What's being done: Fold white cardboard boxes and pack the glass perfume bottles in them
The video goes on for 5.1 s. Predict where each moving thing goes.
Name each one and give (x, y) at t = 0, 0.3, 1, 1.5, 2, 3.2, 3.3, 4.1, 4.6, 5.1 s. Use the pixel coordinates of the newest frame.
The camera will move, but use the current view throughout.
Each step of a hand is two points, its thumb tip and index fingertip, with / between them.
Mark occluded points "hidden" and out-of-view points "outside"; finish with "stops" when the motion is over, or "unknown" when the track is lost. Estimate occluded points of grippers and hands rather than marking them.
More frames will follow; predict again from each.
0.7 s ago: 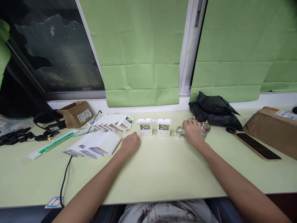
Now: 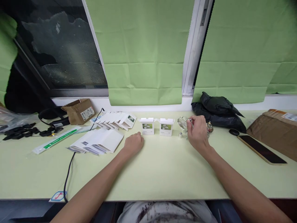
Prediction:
clear glass perfume bottle: (183, 124) (175, 129) (163, 146) (163, 146) (160, 142) stops
left hand: (140, 137)/(139, 139) (144, 139)/(144, 142) (164, 149)/(162, 143) (163, 147)/(161, 145) (160, 144)/(158, 142) (153, 146)/(157, 141) (152, 146)/(157, 140) (153, 146)/(156, 143) stops
right hand: (189, 122)/(189, 119) (182, 129)/(180, 126) (166, 141)/(162, 141) (165, 141)/(161, 141) (170, 137)/(164, 136) (166, 143)/(164, 143) stops

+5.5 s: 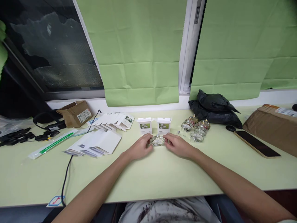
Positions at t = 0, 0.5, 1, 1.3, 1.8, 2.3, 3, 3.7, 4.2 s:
tiny spray nozzle: (183, 136) hidden hidden hidden hidden (161, 137) stops
left hand: (150, 145)/(154, 143) (156, 146)/(154, 141) (156, 145)/(154, 141) (157, 145)/(154, 141) (156, 145)/(154, 142) (158, 144)/(156, 143) (160, 146)/(158, 144) stops
right hand: (167, 143)/(163, 141) (181, 128)/(180, 130) (186, 130)/(184, 128) (186, 133)/(183, 132) (180, 127)/(182, 128) (166, 138)/(161, 138) (165, 137)/(161, 137) (163, 139)/(162, 139) (161, 141)/(162, 140)

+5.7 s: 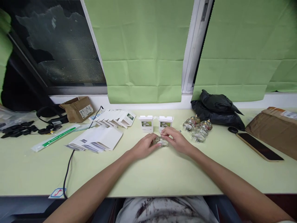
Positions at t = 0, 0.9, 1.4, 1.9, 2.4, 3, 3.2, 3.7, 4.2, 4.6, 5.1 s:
small perfume bottle cap: hidden hidden hidden hidden hidden (170, 134) (170, 134) (170, 131) (162, 134) stops
left hand: (161, 144)/(159, 142) (161, 144)/(158, 144) (161, 144)/(159, 142) (160, 143)/(158, 142) (159, 142)/(159, 136) (158, 141)/(159, 134) (159, 142)/(159, 134) (160, 142)/(160, 137) stops
right hand: (164, 136)/(165, 140) (164, 135)/(164, 139) (164, 136)/(163, 138) (181, 125)/(177, 122) (177, 134)/(177, 134) (170, 135)/(168, 134) (170, 136)/(169, 135) (170, 133)/(171, 129) (165, 136)/(162, 131) (165, 137)/(160, 133) (165, 137)/(160, 134)

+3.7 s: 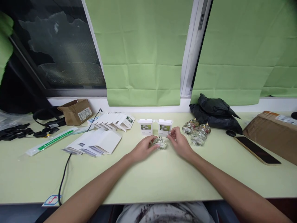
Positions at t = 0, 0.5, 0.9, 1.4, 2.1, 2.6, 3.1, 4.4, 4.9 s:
clear glass perfume bottle: (161, 144) (162, 145) (161, 145) (161, 146) (157, 142) (148, 137) stops
clear glass perfume bottle: (197, 141) (197, 141) (197, 141) (197, 141) (197, 141) (197, 141) (197, 141) (195, 139) (189, 136)
small perfume bottle cap: (169, 134) (162, 137) (161, 138) (161, 138) (157, 137) (147, 132) hidden hidden hidden
left hand: (159, 145)/(160, 141) (161, 146)/(161, 142) (161, 145)/(161, 143) (160, 145)/(160, 143) (159, 144)/(155, 143) (151, 138)/(147, 137) (146, 131)/(147, 128) (155, 144)/(158, 141) (156, 144)/(158, 142)
right hand: (169, 136)/(171, 133) (165, 139)/(162, 134) (165, 140)/(160, 137) (165, 140)/(160, 137) (167, 139)/(163, 129) (170, 137)/(163, 134) (170, 137)/(166, 133) (193, 127)/(195, 127) (187, 126)/(186, 128)

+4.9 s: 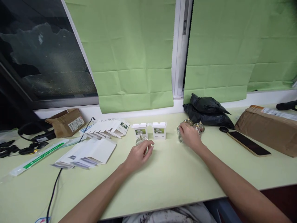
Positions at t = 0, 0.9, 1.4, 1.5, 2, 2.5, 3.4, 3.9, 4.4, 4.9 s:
clear glass perfume bottle: (183, 137) (162, 146) stops
small perfume bottle cap: hidden (188, 142) (188, 142) (188, 142) (188, 142) (188, 142) (188, 142) (188, 142) (188, 142) (181, 142)
tiny spray nozzle: hidden (192, 145) (191, 144) (191, 144) (191, 143) (161, 137) (161, 141) stops
left hand: (151, 148)/(153, 146) (159, 152)/(159, 145) (156, 152)/(156, 148) (155, 152)/(156, 148) (155, 152)/(156, 147) (157, 152)/(157, 146) (158, 151)/(159, 144) stops
right hand: (181, 127)/(180, 129) (167, 137)/(163, 134) (184, 131)/(186, 133) (188, 133)/(189, 134) (196, 145)/(195, 145) (166, 138)/(161, 137) (165, 141)/(162, 142) (165, 141)/(162, 142) (165, 140)/(162, 142) (173, 136)/(174, 137)

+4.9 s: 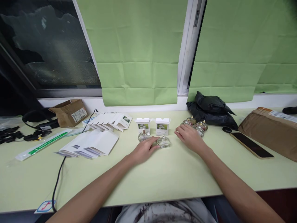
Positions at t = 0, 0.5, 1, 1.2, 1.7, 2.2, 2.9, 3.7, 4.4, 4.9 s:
small perfume bottle cap: (183, 139) (177, 139) (172, 139) (171, 139) (164, 135) stops
left hand: (159, 146)/(161, 138) (158, 146)/(159, 139) (159, 146)/(160, 139) (158, 146)/(159, 138) (159, 146)/(160, 138) (159, 146)/(160, 139) (159, 146)/(159, 138) (131, 132)/(132, 132) (136, 136)/(136, 134) (136, 137)/(137, 134)
right hand: (176, 133)/(176, 133) (184, 134)/(187, 132) (172, 142)/(170, 139) (170, 141)/(170, 140) (167, 136)/(163, 131) (166, 139)/(163, 134) (166, 142)/(164, 133) (172, 140)/(169, 134) stops

